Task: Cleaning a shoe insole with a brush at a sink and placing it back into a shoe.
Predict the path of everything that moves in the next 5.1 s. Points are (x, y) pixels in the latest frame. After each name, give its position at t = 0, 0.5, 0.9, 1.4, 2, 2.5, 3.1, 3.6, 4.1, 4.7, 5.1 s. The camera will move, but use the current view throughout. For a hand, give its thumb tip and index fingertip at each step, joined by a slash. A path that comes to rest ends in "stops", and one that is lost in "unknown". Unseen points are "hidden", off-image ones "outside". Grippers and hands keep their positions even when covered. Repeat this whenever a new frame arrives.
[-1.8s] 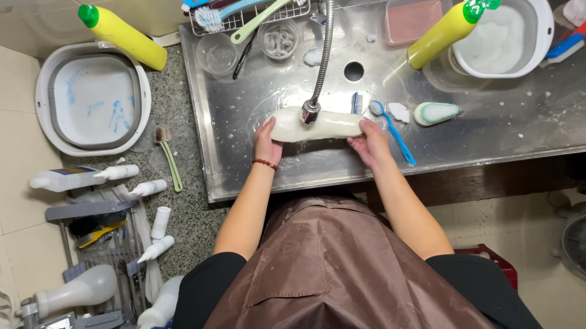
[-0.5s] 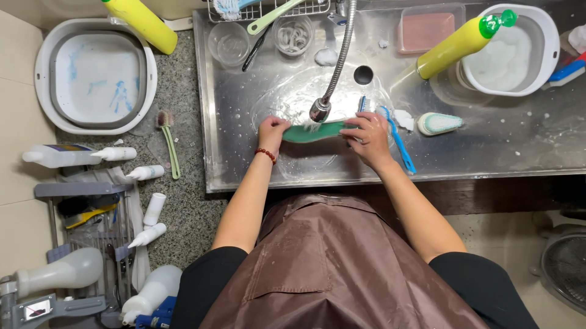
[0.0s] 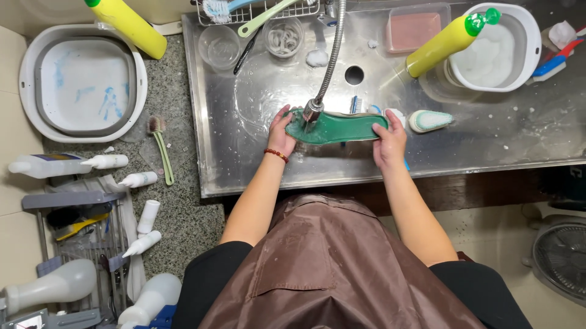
green and white shoe insole: (336, 128) (346, 129) (343, 133) (342, 131) (329, 137) (317, 132) (296, 129) (317, 142) (317, 143) (280, 119) (307, 126)
left hand: (290, 115)/(289, 105) (297, 115)/(302, 118) (292, 126)/(297, 124) (293, 134)/(297, 125) (285, 134)/(290, 126) (285, 129)/(284, 122) (278, 119)/(287, 122) (286, 118)/(292, 120) (278, 116)/(287, 106) (246, 104)/(255, 86) (259, 121)/(263, 115)
right hand: (375, 125)/(388, 109) (391, 119)/(392, 110) (389, 123)/(390, 115) (390, 124)/(389, 116) (368, 134)/(365, 129) (359, 132)/(359, 124) (315, 136)/(314, 147) (335, 146)/(338, 158) (340, 149)/(336, 149) (313, 131)/(307, 120) (352, 114)/(348, 109)

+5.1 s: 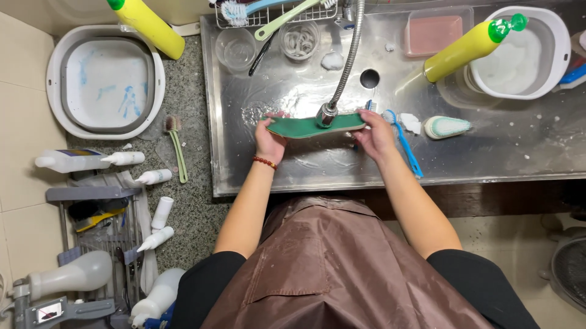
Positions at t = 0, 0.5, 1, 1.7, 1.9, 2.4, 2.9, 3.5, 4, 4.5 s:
green and white shoe insole: (317, 126) (360, 133) (320, 129) (271, 125) (283, 125) (338, 126) (337, 137) (294, 122) (290, 130) (269, 104)
chrome faucet handle: (346, 22) (346, 22) (346, 22) (346, 22) (346, 22) (346, 22) (346, 22) (346, 22) (354, 23) (362, 32)
left hand: (268, 120)/(273, 114) (308, 123)/(319, 130) (289, 116)/(286, 111) (237, 123)/(230, 113) (247, 131)/(240, 123) (296, 121)/(288, 111) (293, 101)/(296, 111) (299, 129)/(292, 122) (290, 131)/(288, 123) (269, 120)/(258, 102)
right hand: (363, 115)/(359, 111) (405, 121)/(405, 125) (366, 127)/(363, 133) (324, 119)/(314, 126) (333, 119)/(325, 123) (384, 125)/(390, 113) (365, 144)/(362, 138) (337, 117)/(334, 116) (357, 14)/(357, 26) (334, 117)/(332, 122)

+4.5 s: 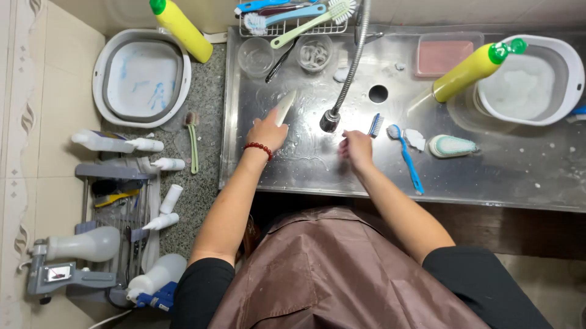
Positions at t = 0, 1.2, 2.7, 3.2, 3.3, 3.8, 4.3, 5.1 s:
green and white shoe insole: (283, 111) (296, 64) (307, 75) (317, 74) (332, 96) (317, 139) (311, 130) (324, 155)
chrome faucet handle: (374, 36) (374, 36) (374, 36) (374, 36) (374, 36) (374, 36) (374, 36) (381, 47)
left hand: (281, 126)/(274, 109) (296, 79)/(297, 82) (301, 85)/(296, 91) (308, 101)/(305, 102) (317, 118)/(311, 117) (318, 92)/(310, 98) (317, 83)/(307, 91) (282, 126)/(292, 128)
right hand: (344, 132)/(342, 136) (321, 80)/(317, 96) (303, 122)/(305, 116) (312, 125)/(313, 118) (324, 102)/(326, 94) (321, 112)/(324, 108) (319, 101)/(322, 101) (379, 45)/(396, 36)

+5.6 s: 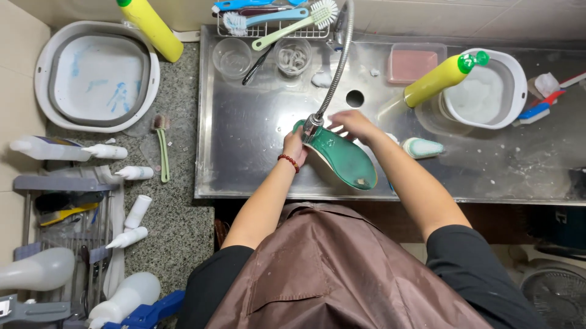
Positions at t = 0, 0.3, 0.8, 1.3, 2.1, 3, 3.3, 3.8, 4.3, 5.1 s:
green and white shoe insole: (338, 155) (325, 159) (320, 160) (325, 160) (326, 156) (320, 158) (307, 152) (300, 143) (288, 136) (278, 130)
left hand: (300, 125)/(308, 124) (311, 127)/(306, 131) (300, 126)/(306, 129) (303, 126)/(306, 130) (297, 120)/(303, 125) (298, 125)/(294, 138) (279, 122)/(281, 133) (260, 119)/(266, 121) (268, 118)/(272, 125) (295, 134)/(292, 133)
right hand: (332, 118)/(329, 121) (318, 130)/(315, 136) (312, 135)/(311, 138) (314, 131)/(311, 132) (303, 133)/(311, 132) (306, 128)/(307, 131) (295, 141)/(302, 139) (304, 135)/(303, 131) (304, 137)/(302, 133) (306, 132)/(303, 128)

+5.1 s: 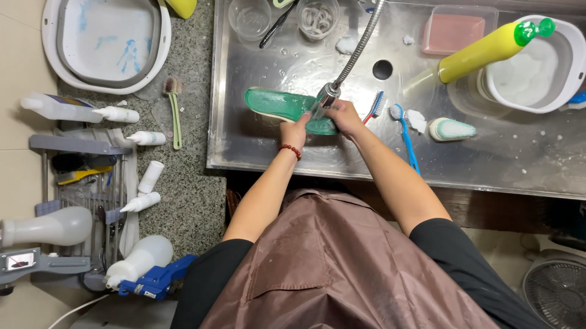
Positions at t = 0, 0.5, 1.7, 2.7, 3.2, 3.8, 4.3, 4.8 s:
green and white shoe insole: (291, 108) (295, 110) (326, 107) (314, 96) (308, 91) (314, 84) (320, 106) (324, 117)
left hand: (309, 113)/(306, 111) (314, 116)/(314, 114) (314, 111)/(311, 117) (307, 109)/(306, 98) (307, 95)/(306, 94) (316, 100)/(309, 95) (313, 109)/(310, 113) (311, 119)/(310, 125)
right hand: (321, 111)/(318, 107) (335, 101)/(338, 113) (327, 110)/(322, 104) (316, 120)/(314, 115) (315, 130)/(312, 132) (315, 137)/(314, 135) (317, 131)/(316, 126) (317, 124)/(316, 118)

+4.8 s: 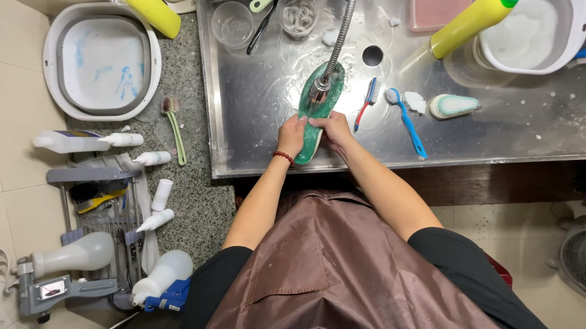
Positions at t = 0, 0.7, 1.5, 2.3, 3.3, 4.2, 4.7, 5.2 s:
green and white shoe insole: (318, 112) (318, 120) (318, 116) (284, 65) (312, 52) (308, 39) (303, 45) (313, 41)
chrome faucet handle: hidden outside outside (393, 4) stops
left hand: (305, 117)/(305, 123) (308, 102)/(308, 109) (299, 106)/(300, 100) (268, 72)/(267, 65) (301, 68)/(300, 67) (298, 70)/(298, 59) (302, 59)/(296, 54) (304, 54)/(298, 58)
right hand: (311, 121)/(310, 114) (326, 98)/(324, 103) (342, 0)/outside (339, 92)/(344, 83) (310, 78)/(315, 76) (306, 74)/(309, 68) (312, 77)/(316, 77) (312, 69)/(316, 70)

